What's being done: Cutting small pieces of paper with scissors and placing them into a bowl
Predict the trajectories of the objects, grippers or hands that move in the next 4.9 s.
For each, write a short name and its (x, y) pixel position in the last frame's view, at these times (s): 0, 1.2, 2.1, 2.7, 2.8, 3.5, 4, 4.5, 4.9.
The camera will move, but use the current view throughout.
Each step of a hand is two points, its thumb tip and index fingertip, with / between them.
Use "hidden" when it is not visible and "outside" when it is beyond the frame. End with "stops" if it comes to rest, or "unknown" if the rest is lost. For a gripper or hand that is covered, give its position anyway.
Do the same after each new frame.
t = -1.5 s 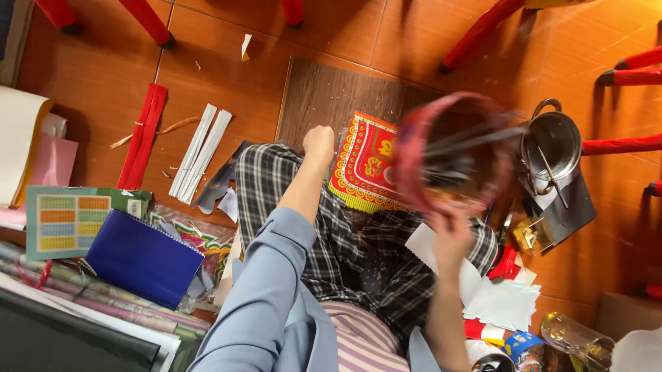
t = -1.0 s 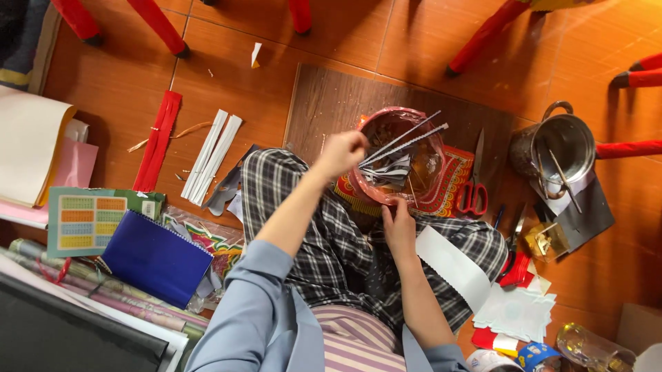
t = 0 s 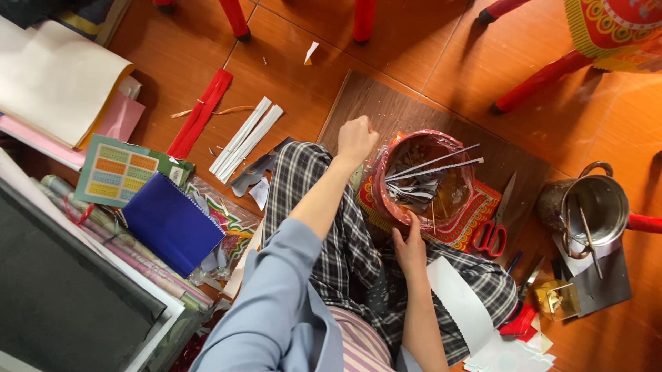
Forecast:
white serrated paper strip: (462, 303) (462, 303) (462, 303) (447, 290) (446, 290) (457, 236) (429, 245) (421, 258) (406, 275)
white and gold paper scrap: (310, 53) (310, 53) (361, 85) hidden hidden hidden hidden hidden hidden
left hand: (369, 130)/(366, 133) (319, 72)/(311, 60) (365, 113)/(364, 97) (392, 219)/(391, 217) (388, 216)/(387, 216) (443, 262)/(446, 257) (434, 256)/(444, 243) (420, 258)/(432, 259) (418, 257)/(440, 257)
right hand: (393, 230)/(408, 210) (341, 159)/(344, 158) (407, 172)/(404, 169) (469, 298)/(488, 293) (467, 299)/(483, 294) (500, 266)/(496, 271) (459, 275)/(465, 276) (449, 271)/(453, 270) (450, 274)/(448, 270)

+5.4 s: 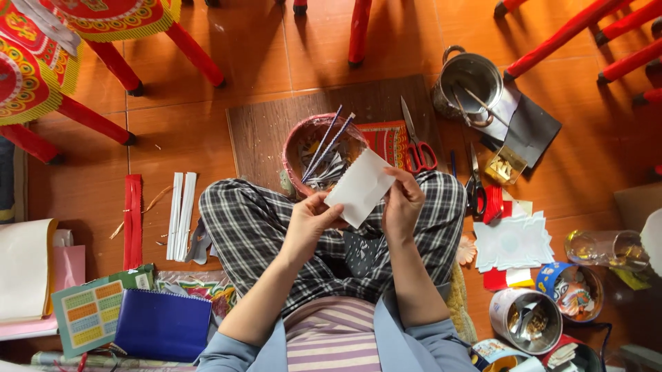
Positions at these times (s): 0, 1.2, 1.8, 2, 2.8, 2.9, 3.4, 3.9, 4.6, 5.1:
white serrated paper strip: (361, 187) (345, 189) (338, 177) (335, 171) (310, 153) (310, 152) (308, 147) (313, 139) (314, 144) (335, 161)
red-handled scissors: (416, 142) (416, 142) (416, 142) (416, 142) (417, 136) (415, 136) (410, 126) (358, 213) (351, 206) (366, 201)
left hand: (340, 206)/(340, 198) (322, 191)/(321, 193) (319, 176)/(321, 180) (318, 172)/(324, 171) (291, 160)/(299, 165) (291, 159)/(299, 163) (291, 156)/(294, 171) (298, 149)/(299, 160) (300, 153)/(304, 160) (321, 162)/(323, 171)
right hand: (392, 177)/(385, 170) (368, 174)/(371, 187) (359, 167)/(361, 183) (358, 159)/(364, 179) (420, 155)/(428, 139) (423, 157)/(424, 138) (408, 142)/(419, 126) (358, 220)/(347, 227) (355, 208)/(337, 219) (377, 196)/(346, 203)

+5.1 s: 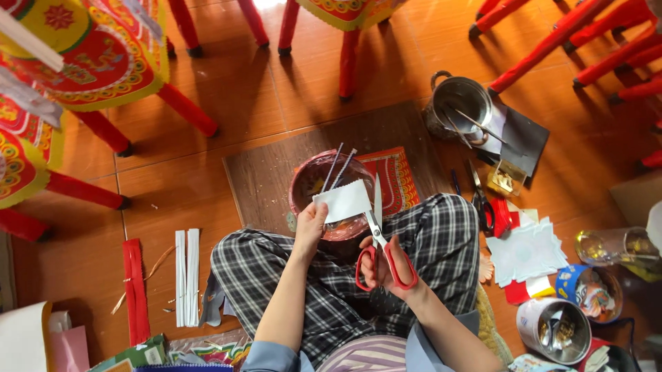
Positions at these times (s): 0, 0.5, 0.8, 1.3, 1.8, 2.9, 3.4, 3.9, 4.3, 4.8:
white serrated paper strip: (342, 202) (348, 206) (350, 208) (348, 204) (337, 197) (349, 240) (320, 215) (319, 210) stops
red-handled scissors: (381, 240) (381, 240) (384, 237) (399, 213) (397, 204) (374, 211) (394, 169) stops
left hand: (326, 201)/(328, 209) (335, 202)/(339, 206) (336, 205)/(340, 203) (334, 202)/(339, 207) (320, 202)/(323, 213) (346, 227)/(360, 228) (295, 196)/(338, 207) (297, 197)/(328, 194) stops
right hand: (393, 234)/(360, 244) (389, 237)/(365, 248) (389, 231)/(369, 245) (381, 224)/(383, 209) (376, 215)/(387, 199) (364, 228)/(368, 207) (384, 187)/(394, 170) (379, 185)/(379, 175) (326, 236)/(327, 225) (325, 233)/(323, 231)

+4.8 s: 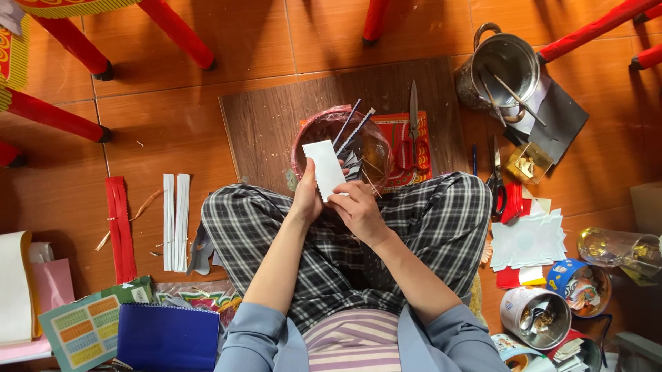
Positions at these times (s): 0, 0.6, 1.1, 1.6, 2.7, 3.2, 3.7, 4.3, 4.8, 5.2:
white serrated paper strip: (325, 169) (327, 173) (332, 171) (334, 171) (366, 177) (365, 186) (370, 196) (360, 213) (370, 195) (371, 193)
small white paper rectangle: hidden (350, 175) (386, 140) (458, 131) (459, 144) stops
left hand: (304, 157)/(338, 159) (319, 154)/(337, 159) (336, 159)/(326, 148) (332, 158)/(342, 153) (342, 176)/(344, 173) (343, 185)/(349, 178) (342, 198)/(349, 201) (363, 212)/(371, 216) (367, 206)/(367, 214) (364, 196)/(360, 213)
right hand: (330, 201)/(328, 199) (367, 177)/(365, 174) (409, 142)/(409, 139) (452, 147)/(448, 145) (398, 177)/(394, 181) (389, 186)/(387, 178) (399, 194)/(395, 192) (389, 194)/(367, 200) (364, 191)/(365, 190) (364, 192)/(364, 192)

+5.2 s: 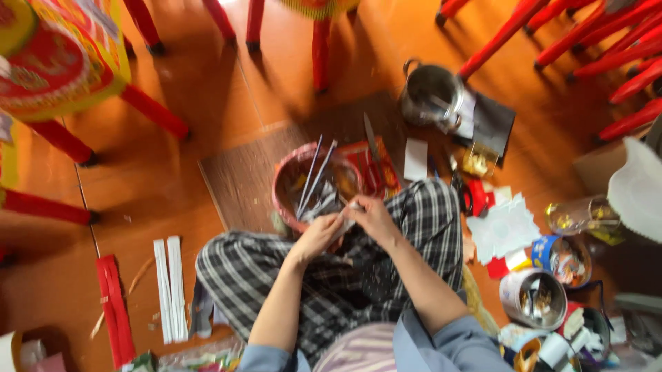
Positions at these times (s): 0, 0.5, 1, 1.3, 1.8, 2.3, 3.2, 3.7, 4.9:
white serrated paper strip: (350, 212) (345, 218) (348, 221) (357, 211) (348, 228) (342, 230) (346, 226) (341, 230) (309, 194)
left hand: (344, 217)/(345, 234) (344, 213)/(341, 232) (345, 218)/(353, 231) (346, 218)/(353, 232) (341, 215)/(346, 215) (343, 217)/(340, 221) (345, 220)/(348, 223) (343, 222)/(342, 227) (318, 204)/(318, 210)
right hand: (342, 212)/(343, 212) (338, 211)/(341, 214) (347, 204)/(358, 213) (358, 194)/(365, 203) (349, 213)/(354, 220) (345, 211)/(358, 222) (346, 212)/(356, 218) (351, 204)/(353, 216) (335, 213)/(321, 206)

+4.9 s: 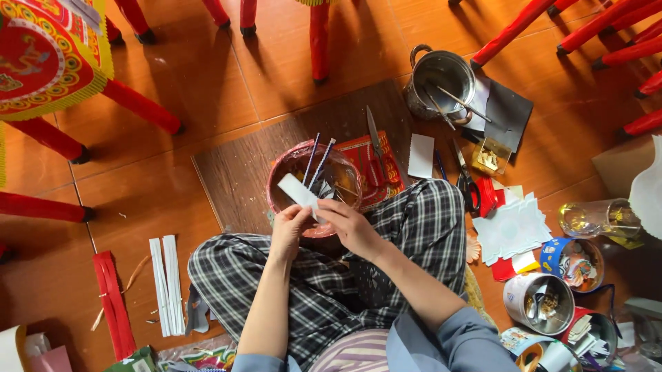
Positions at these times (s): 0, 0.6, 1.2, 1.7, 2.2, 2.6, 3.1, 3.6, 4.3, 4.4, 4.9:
white serrated paper strip: (302, 196) (290, 185) (285, 184) (279, 192) (293, 194) (294, 195) (296, 195) (295, 194) (292, 195) (292, 196) (300, 202)
red-handled scissors: (379, 151) (378, 144) (375, 179) (329, 249) (318, 243) (325, 243) (331, 241) (332, 241) (331, 242) (331, 242) (322, 226)
left hand: (312, 207)/(311, 212) (301, 195)/(299, 195) (296, 193)/(295, 191) (295, 198)/(294, 201) (309, 205)/(305, 206) (310, 205)/(308, 207) (315, 204)/(313, 206) (314, 203)/(312, 205) (310, 200)/(309, 201) (309, 200)/(307, 200) (318, 199)/(315, 203)
right hand: (329, 218)/(313, 211) (381, 163)/(383, 142) (358, 193)/(366, 174) (324, 258)/(322, 247) (313, 252)/(314, 239) (320, 249)/(320, 244) (333, 257)/(322, 235) (333, 259)/(321, 241) (327, 257)/(319, 241) (323, 254)/(319, 246) (311, 233)/(310, 230)

